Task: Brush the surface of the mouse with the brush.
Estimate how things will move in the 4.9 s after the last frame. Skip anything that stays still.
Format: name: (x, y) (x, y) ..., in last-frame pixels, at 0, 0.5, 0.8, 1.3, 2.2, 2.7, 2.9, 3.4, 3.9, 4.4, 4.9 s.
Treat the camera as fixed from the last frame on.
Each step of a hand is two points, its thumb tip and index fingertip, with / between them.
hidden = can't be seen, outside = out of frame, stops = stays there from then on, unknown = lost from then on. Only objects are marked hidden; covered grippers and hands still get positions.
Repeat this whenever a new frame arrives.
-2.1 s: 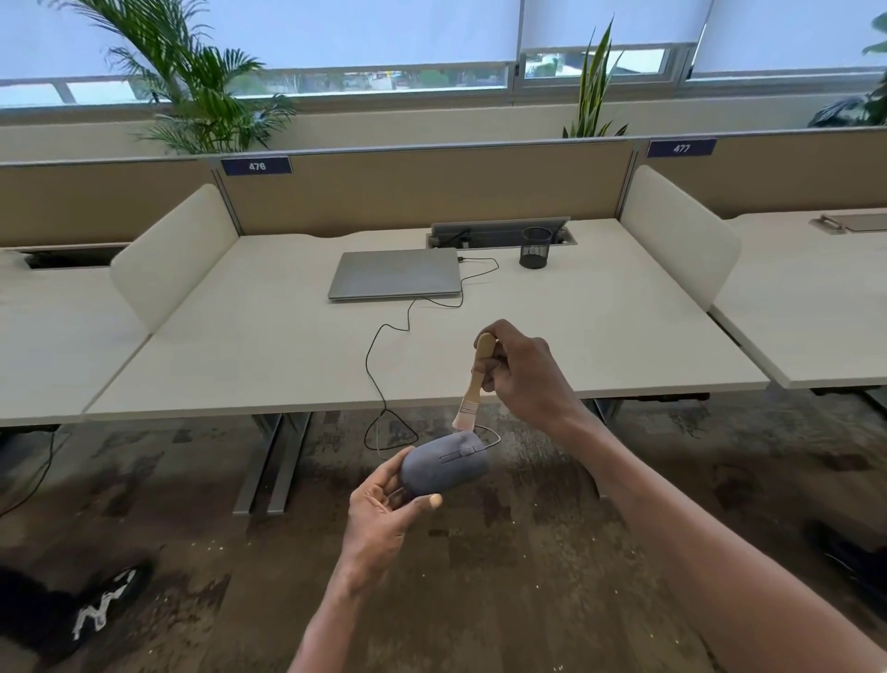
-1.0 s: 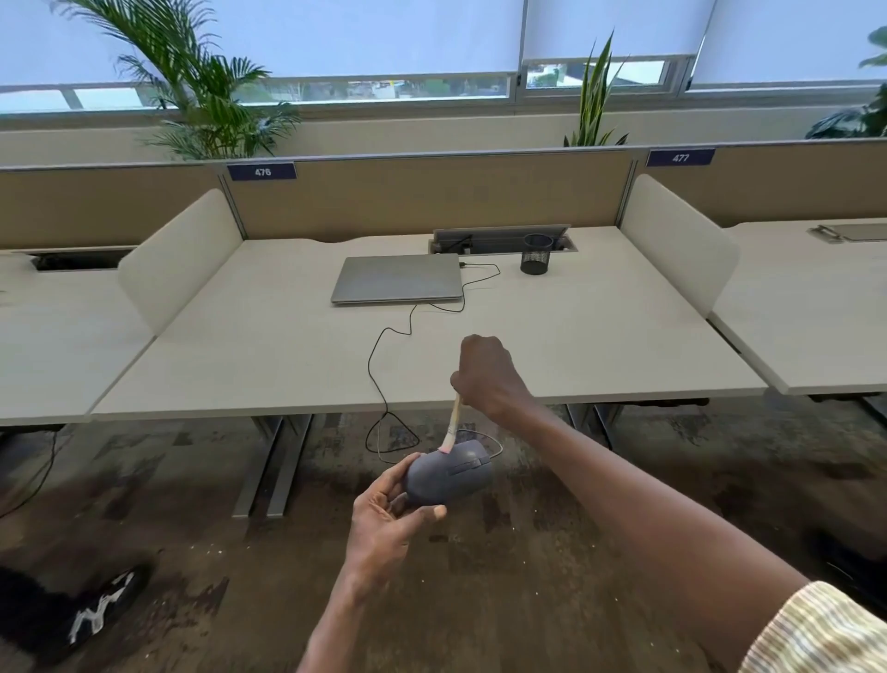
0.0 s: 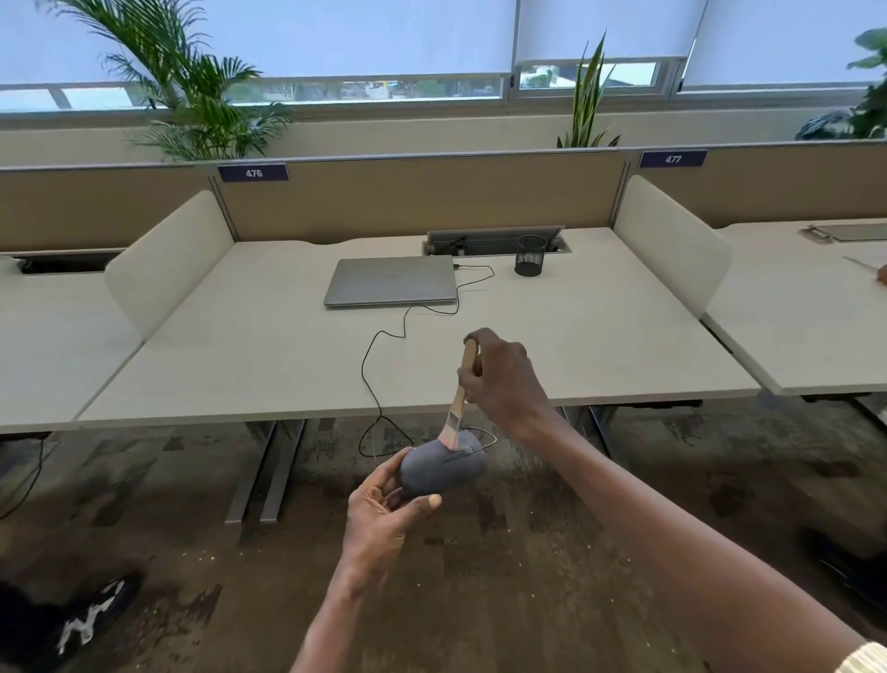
dark gray wired mouse: (442, 463) (445, 464) (435, 464) (427, 456) (424, 450) stops
small wooden-handled brush: (460, 395) (446, 401) (393, 424) (400, 447) (474, 435) (465, 430) (429, 449) (421, 434) (414, 414) (430, 388) (442, 388)
left hand: (440, 510)/(413, 455) (440, 506)/(415, 453) (444, 498)/(423, 454) (439, 482)/(419, 455) (430, 487)/(395, 447) (428, 490)/(389, 447) (435, 492)/(396, 449) (434, 488)/(394, 446) (433, 484)/(397, 442) (432, 489)/(400, 444) (425, 486)/(391, 443)
right hand: (467, 366)/(469, 345) (447, 371)/(443, 359) (407, 416)/(390, 409) (407, 442)/(402, 447) (483, 425)/(492, 418) (476, 416)/(485, 401) (437, 429)/(442, 412) (428, 408)/(431, 395) (422, 385)/(424, 371) (440, 364)/(441, 361) (446, 368)/(446, 350)

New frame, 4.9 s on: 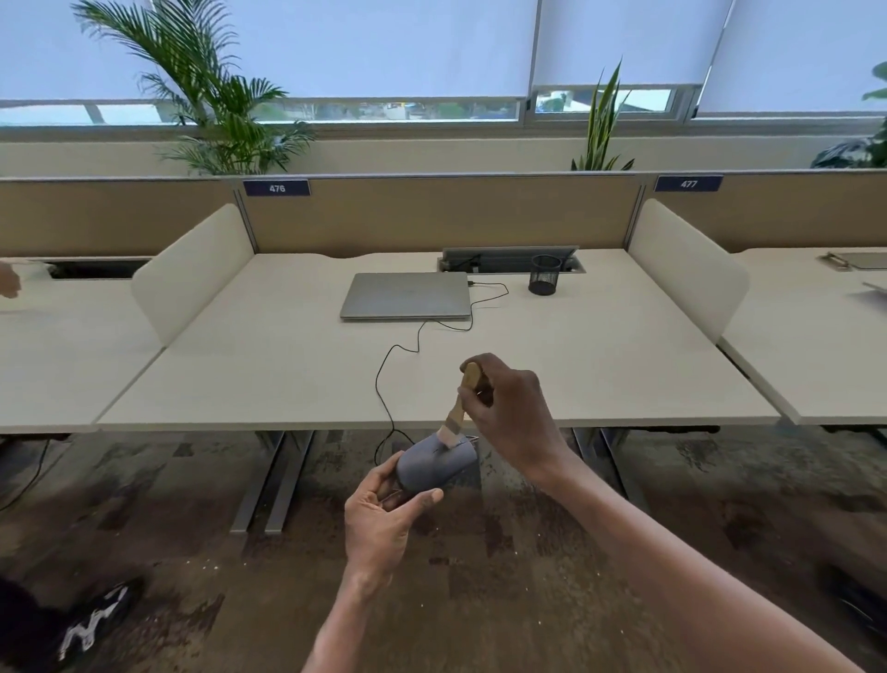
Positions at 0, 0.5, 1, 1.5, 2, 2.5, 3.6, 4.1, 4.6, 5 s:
small wooden-handled brush: (460, 405) (471, 412) (482, 426) (498, 431) (501, 403) (473, 408) (454, 412) (491, 404) (494, 421) (496, 419)
left hand: (439, 503)/(406, 458) (439, 501)/(403, 459) (436, 503)/(402, 458) (431, 511)/(397, 465) (437, 517)/(405, 466) (440, 523)/(411, 469) (439, 529)/(412, 470) (444, 517)/(409, 463) (434, 509)/(406, 457) (438, 507)/(408, 456)
right hand: (464, 385)/(465, 367) (474, 391)/(473, 375) (489, 405)/(494, 390) (510, 412)/(514, 399) (516, 379)/(518, 364) (495, 385)/(481, 368) (467, 386)/(470, 381) (507, 378)/(507, 368) (503, 396)/(505, 377) (499, 396)/(495, 372)

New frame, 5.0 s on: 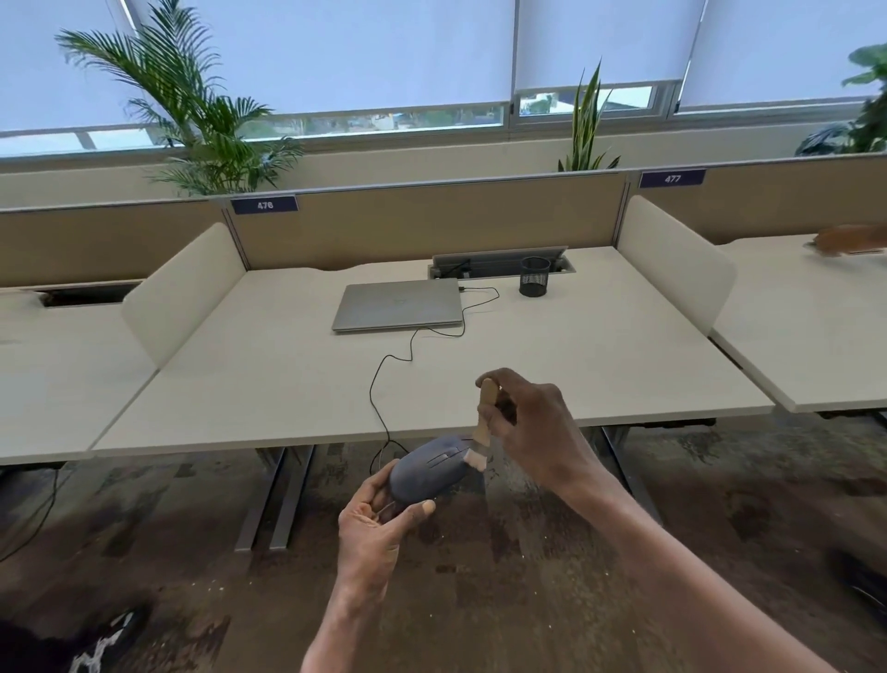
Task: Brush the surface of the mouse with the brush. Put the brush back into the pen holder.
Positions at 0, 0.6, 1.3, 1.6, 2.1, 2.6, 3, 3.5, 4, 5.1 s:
dark gray wired mouse: (431, 470) (427, 457) (425, 456) (419, 444) (425, 437) (440, 435) (452, 427) (529, 423) (527, 366) (499, 293)
small wooden-handled brush: (482, 426) (477, 428) (505, 409) (487, 431) (505, 366) (514, 410) (550, 424) (640, 399) (633, 332) (558, 247)
left hand: (431, 517)/(400, 467) (430, 506)/(401, 457) (425, 514)/(396, 454) (421, 502)/(392, 445) (430, 484)/(398, 438) (452, 474)/(410, 438) (461, 466)/(424, 435) (563, 452)/(502, 443) (558, 382)/(505, 384) (516, 308)/(489, 303)
right hand: (484, 402)/(480, 379) (493, 411)/(493, 404) (521, 391)/(522, 376) (504, 413)/(503, 401) (524, 357)/(526, 343) (541, 408)/(531, 397) (579, 422)/(566, 408) (651, 396)/(648, 383) (647, 334)/(642, 321) (569, 245)/(566, 240)

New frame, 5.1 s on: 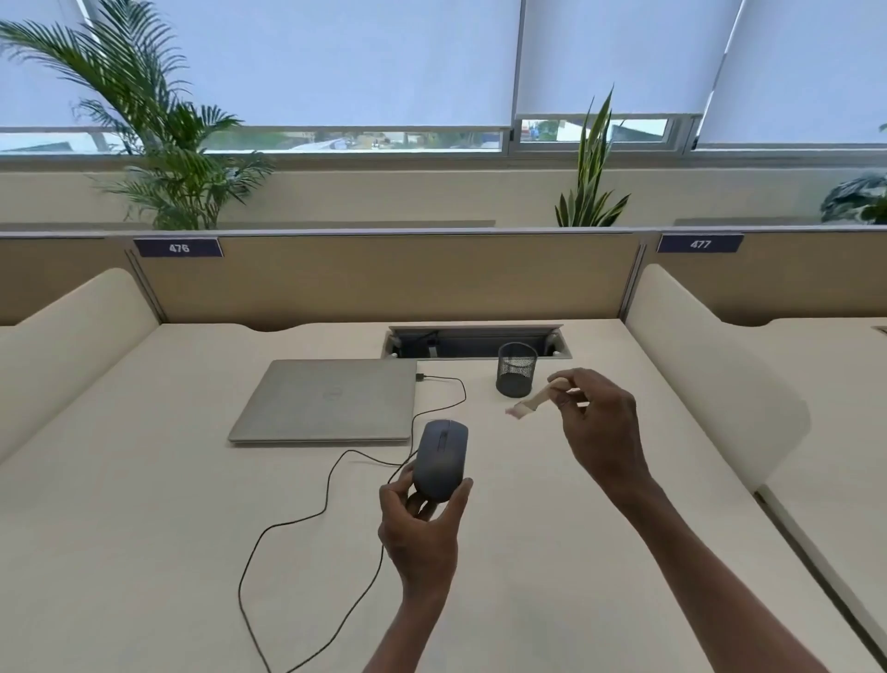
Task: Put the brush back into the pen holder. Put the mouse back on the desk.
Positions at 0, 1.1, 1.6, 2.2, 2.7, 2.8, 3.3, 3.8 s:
dark gray wired mouse: (441, 459) (483, 419) (484, 416) (484, 409) (481, 406) (483, 409) (486, 461) (483, 479)
small wooden-handled brush: (538, 398) (521, 358) stops
left hand: (466, 486)/(421, 480) (505, 442)/(472, 430) (515, 436)/(472, 429) (507, 430)/(471, 424) (504, 430)/(468, 421) (501, 435)/(466, 420) (468, 483)/(479, 461) (462, 504)/(477, 482)
right hand: (558, 391)/(552, 385) (532, 343)/(519, 345) (528, 340)/(518, 336) (524, 342)/(521, 341) (489, 410)/(492, 395) (492, 414)/(495, 397) (498, 468)/(496, 451) (496, 488)/(491, 485)

